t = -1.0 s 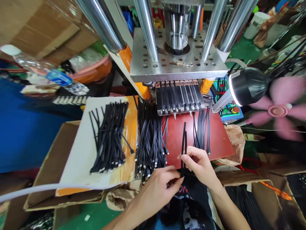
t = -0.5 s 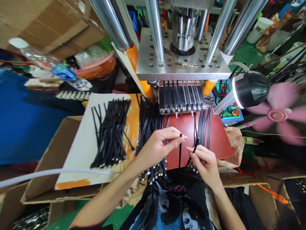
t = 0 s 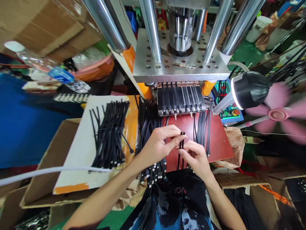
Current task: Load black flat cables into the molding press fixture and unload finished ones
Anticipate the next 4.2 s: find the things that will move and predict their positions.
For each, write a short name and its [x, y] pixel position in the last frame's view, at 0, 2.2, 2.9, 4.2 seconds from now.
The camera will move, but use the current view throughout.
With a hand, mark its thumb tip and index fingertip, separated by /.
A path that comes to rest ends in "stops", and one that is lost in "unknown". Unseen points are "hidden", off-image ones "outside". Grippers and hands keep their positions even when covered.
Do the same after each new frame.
pair of black flat cables: [181, 150] [186, 99] stops
left hand: [186, 136]/[183, 144] [186, 92]/[185, 86] [157, 138]/[154, 139] [191, 172]/[188, 174]

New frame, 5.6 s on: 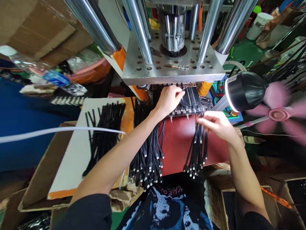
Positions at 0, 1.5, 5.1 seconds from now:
left hand: [183, 93]/[179, 100] [196, 120]/[196, 106] [131, 169]/[136, 168]
right hand: [196, 121]/[203, 128] [201, 98]/[194, 94] [205, 102]/[196, 94]

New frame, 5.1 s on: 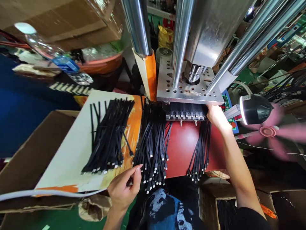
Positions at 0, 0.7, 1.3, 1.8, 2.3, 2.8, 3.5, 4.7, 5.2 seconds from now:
left hand: [138, 168]/[142, 167] [138, 168]/[144, 167] [139, 169]/[143, 167] [138, 168]/[144, 167] [122, 148]/[124, 150] [125, 138]/[124, 144] [126, 149]/[126, 145] [144, 150]/[133, 161] [138, 166]/[135, 167]
right hand: [210, 111]/[203, 103] [211, 119]/[203, 107] [214, 121]/[204, 114] [216, 127]/[212, 129] [215, 123]/[213, 121] [216, 123]/[214, 122] [215, 124]/[213, 122] [213, 124]/[210, 124] [213, 124]/[210, 124]

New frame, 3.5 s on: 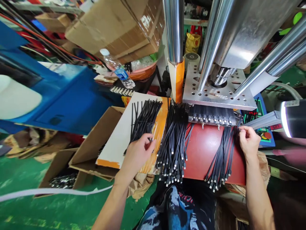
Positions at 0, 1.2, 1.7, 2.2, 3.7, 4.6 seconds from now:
molded batch of black flat cables: [211, 113] [211, 113] [211, 113] [211, 113] [206, 107] [214, 178]
left hand: [154, 141]/[154, 138] [169, 145]/[159, 152] [163, 157]/[160, 158] [163, 177]/[159, 184] [153, 165]/[148, 153] [217, 194]/[220, 201]
right hand: [242, 130]/[239, 128] [240, 131]/[235, 129] [240, 131]/[236, 129] [239, 131]/[234, 130] [213, 88]/[210, 86] [231, 159]/[227, 161]

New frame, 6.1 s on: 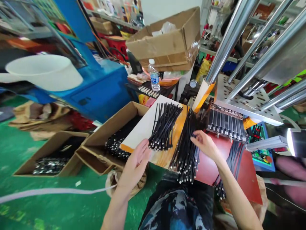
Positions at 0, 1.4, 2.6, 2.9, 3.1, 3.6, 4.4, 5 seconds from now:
pair of black flat cables: hidden [225, 171] [222, 163] [220, 158] [221, 157] [214, 154] [215, 118] [214, 117]
left hand: [152, 149]/[148, 139] [226, 186]/[222, 197] [225, 152]/[222, 157] [225, 151]/[223, 154] [231, 149]/[222, 152] [225, 139]/[218, 141] [206, 128]/[211, 126] [210, 135]/[215, 127]
right hand: [187, 139]/[191, 137] [228, 191]/[226, 204] [218, 165]/[213, 164] [217, 159]/[212, 162] [215, 159]/[212, 164] [206, 161]/[210, 170] [214, 111]/[217, 119] [221, 117]/[216, 116]

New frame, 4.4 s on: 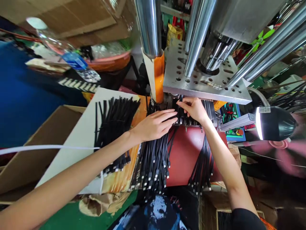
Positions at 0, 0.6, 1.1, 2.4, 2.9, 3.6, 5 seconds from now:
pair of black flat cables: hidden hidden hidden [191, 158] [197, 164] [192, 172] [189, 111]
left hand: [170, 125]/[178, 120] [178, 131]/[183, 119] [182, 105]/[182, 96] [196, 169]/[195, 177] [192, 184]/[186, 195] [205, 165]/[199, 167] [182, 126]/[189, 121]
right hand: [176, 100]/[183, 109] [188, 106]/[182, 105] [187, 99]/[183, 95] [197, 191]/[197, 198] [197, 165]/[191, 169] [190, 171]/[188, 178] [187, 106]/[191, 113]

